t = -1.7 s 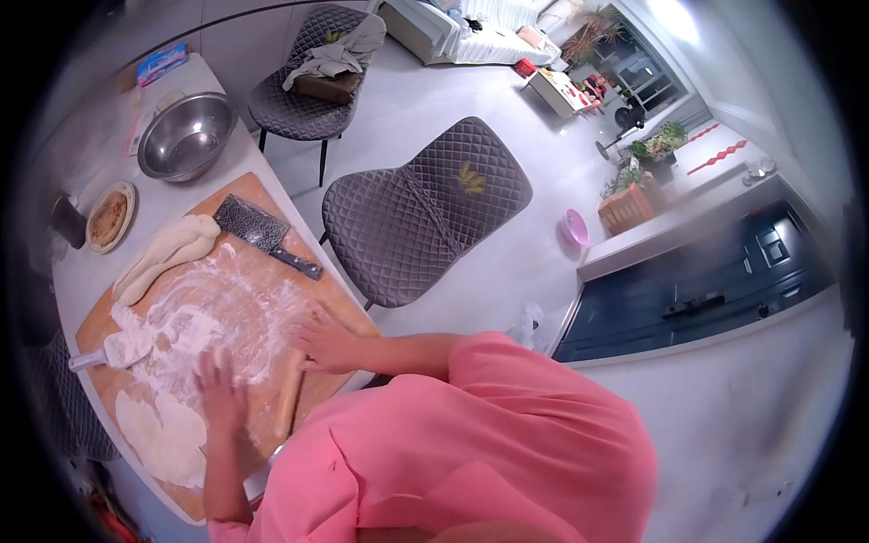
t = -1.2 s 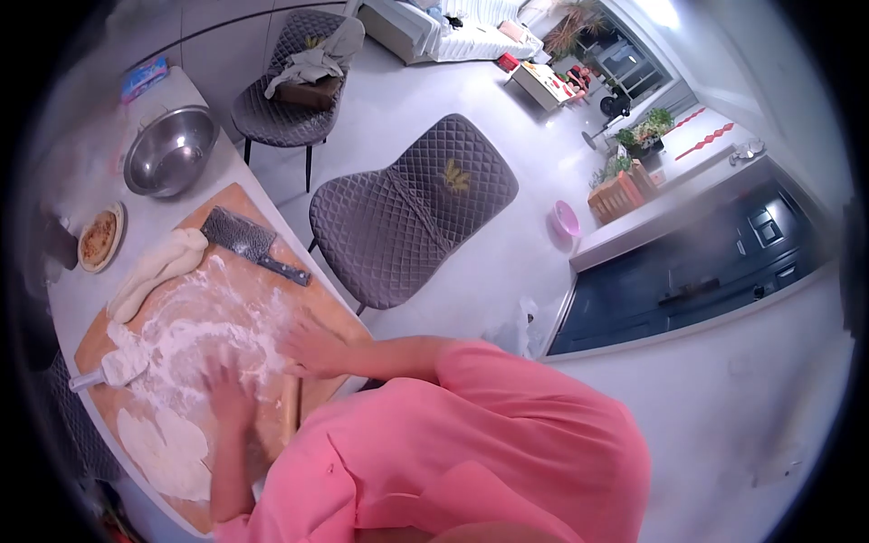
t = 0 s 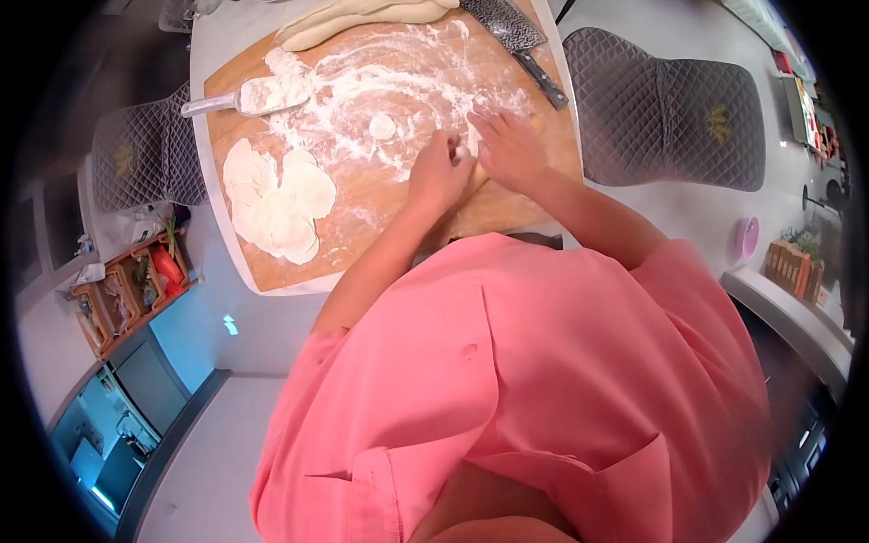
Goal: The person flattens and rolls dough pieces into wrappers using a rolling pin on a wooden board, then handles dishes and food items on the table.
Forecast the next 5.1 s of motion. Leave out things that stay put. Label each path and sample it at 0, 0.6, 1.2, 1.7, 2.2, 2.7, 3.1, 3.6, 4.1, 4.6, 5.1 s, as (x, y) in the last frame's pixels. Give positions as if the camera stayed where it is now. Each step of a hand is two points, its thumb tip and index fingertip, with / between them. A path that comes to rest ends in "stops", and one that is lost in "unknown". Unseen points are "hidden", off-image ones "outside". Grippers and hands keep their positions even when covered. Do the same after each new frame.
wooden rolling pin: (482, 176) (479, 196) (472, 167) (465, 141) (459, 152) (466, 174) (462, 174) (462, 175) (449, 151) (440, 143) (443, 146)
round dough wrapper: (472, 138) (310, 190) stops
round dough wrapper: hidden (400, 87) (447, 135) (441, 147) (434, 149) (433, 168) (431, 171) (424, 172) (415, 161) (411, 168) (410, 166)
left hand: (465, 154)/(456, 144) (430, 102)/(428, 92) (440, 130)/(438, 125) (438, 149)/(430, 146) (422, 151)/(420, 148) (418, 160)/(414, 157) (411, 162)/(411, 163) (414, 177)/(408, 174) (409, 169)/(402, 165) (402, 166)/(392, 158) (402, 162)/(393, 158)
right hand: (485, 146)/(475, 116) (504, 182)/(503, 149) (487, 131)/(486, 109) (449, 115)/(439, 79) (451, 124)/(439, 87) (460, 138)/(448, 105) (454, 139)/(441, 105) (449, 145)/(437, 114) (425, 131)/(415, 99) (409, 127)/(395, 92) (409, 131)/(398, 99)

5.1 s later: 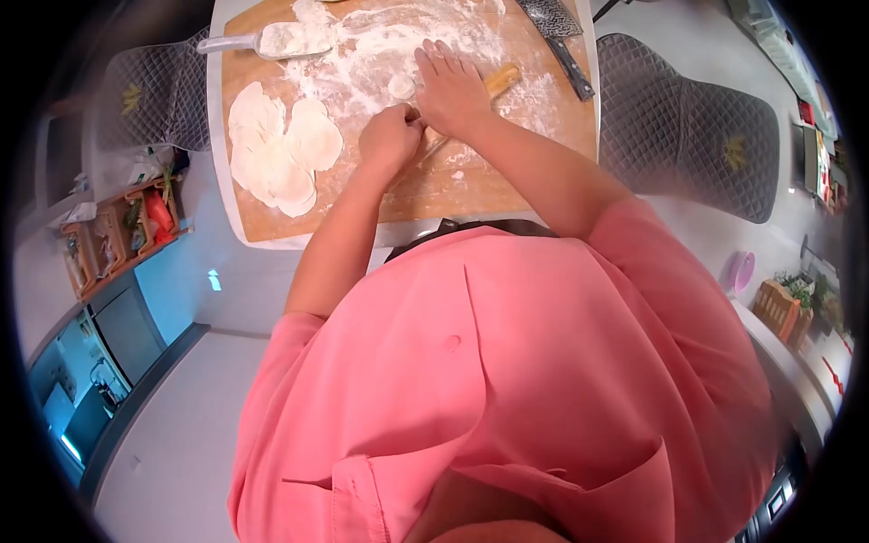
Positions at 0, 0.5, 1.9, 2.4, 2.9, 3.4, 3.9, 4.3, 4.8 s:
wooden rolling pin: (462, 115) (461, 136) (502, 127) (490, 155) (490, 165) (488, 136) (476, 121) (470, 122) (465, 118)
round dough wrapper: (425, 130) (425, 136) (316, 141) stops
round dough wrapper: (402, 86) (402, 86) (484, 121) (481, 139) (469, 145) (458, 133) (452, 132) (443, 130) (433, 128)
left hand: (417, 125)/(408, 120) (408, 134)/(402, 127) (482, 125)/(478, 122) (471, 136)/(467, 131) (458, 141)/(453, 136) (452, 138)/(445, 123) (436, 126)/(430, 123) (424, 129)/(421, 127) (416, 129)/(409, 126)
right hand: (429, 95)/(424, 61) (434, 115)/(432, 81) (497, 93)/(491, 68) (505, 120)/(495, 86) (500, 125)/(490, 91) (475, 105)/(467, 72) (456, 83)/(452, 48) (446, 89)/(437, 54) (434, 89)/(427, 54)

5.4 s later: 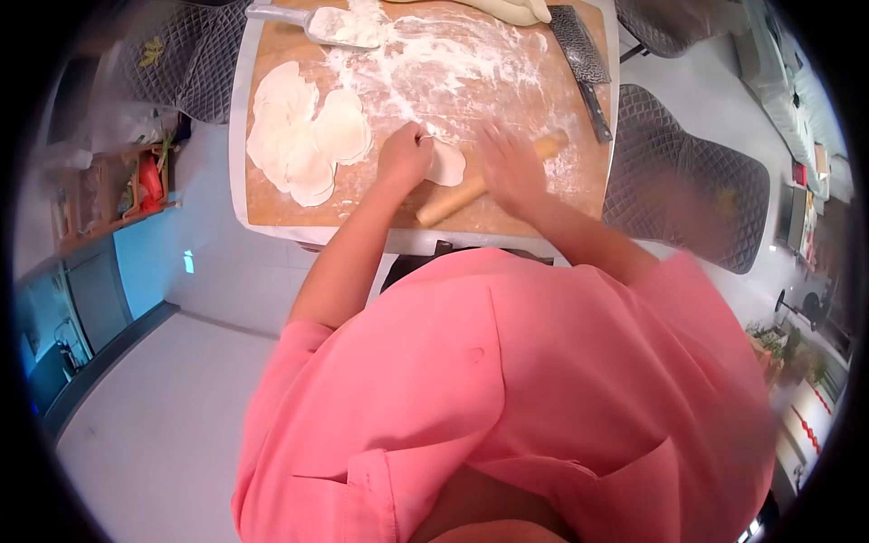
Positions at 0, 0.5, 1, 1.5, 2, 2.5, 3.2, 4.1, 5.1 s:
wooden rolling pin: (492, 179) (489, 174) (488, 178) (491, 171) (506, 82) (531, 54) stops
round dough wrapper: (444, 163) (438, 158) (428, 160) (351, 116) (411, 142) (405, 150) stops
left hand: (427, 142)/(424, 139) (423, 144)/(417, 140) (404, 148)/(402, 146) (384, 129)/(343, 108) (433, 174)/(409, 135) (375, 261)/(338, 252) (375, 400)/(373, 407) (247, 364)/(249, 365) (153, 187)/(155, 189)
right hand: (484, 152)/(482, 120) (478, 149)/(476, 116) (471, 176)/(476, 138) (485, 192)/(486, 159) (500, 103)/(503, 82) (481, 176)/(475, 143) (495, 158)/(494, 118) (279, 145)/(302, 128) (301, 176)/(332, 158)

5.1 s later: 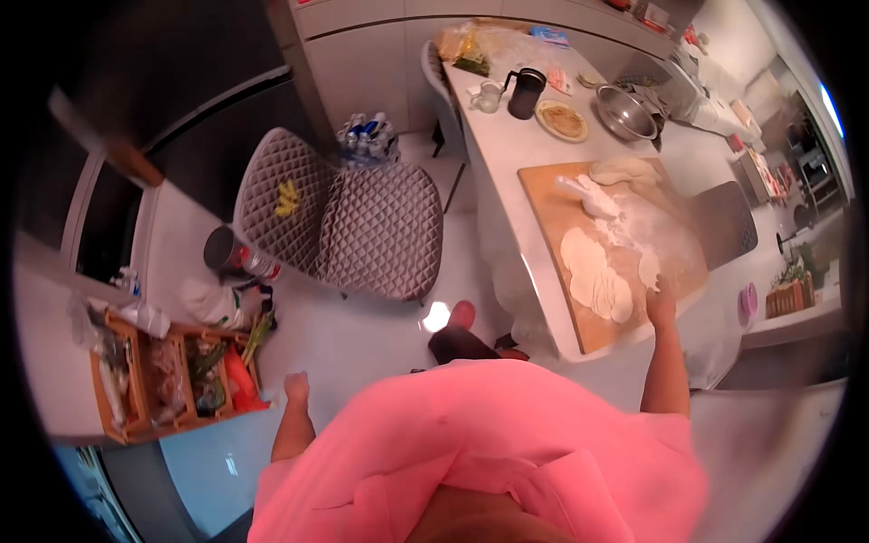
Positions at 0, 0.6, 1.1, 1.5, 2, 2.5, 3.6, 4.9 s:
dark metal mug with handle: (525, 92) (525, 92) (525, 92) (522, 89) (566, 77) (583, 93) stops
clear plastic bag: (513, 50) (513, 50) (513, 50) (513, 50) (551, 36) (570, 29) hidden (560, 29)
white paper strip: hidden hidden (489, 85) (489, 85) (489, 85) (489, 85) (491, 91) (522, 65)
plate with flatbread: (561, 121) (561, 121) (561, 121) (561, 121) (561, 121) (561, 121) (561, 121) (587, 134)
left hand: (304, 377)/(304, 380) (420, 186)/(413, 188) (495, 61)/(479, 70) (510, 66)/(505, 73) (553, 13)/(551, 17) (549, 28)/(551, 32) (480, 103)/(478, 92) (493, 93)/(502, 87)
right hand: (650, 288)/(658, 274) (596, 173)/(604, 158) (541, 95)/(562, 75) (518, 80)/(529, 63) (560, 63)/(581, 56) (575, 76)/(599, 73) (535, 104)/(541, 106) (581, 151)/(578, 151)

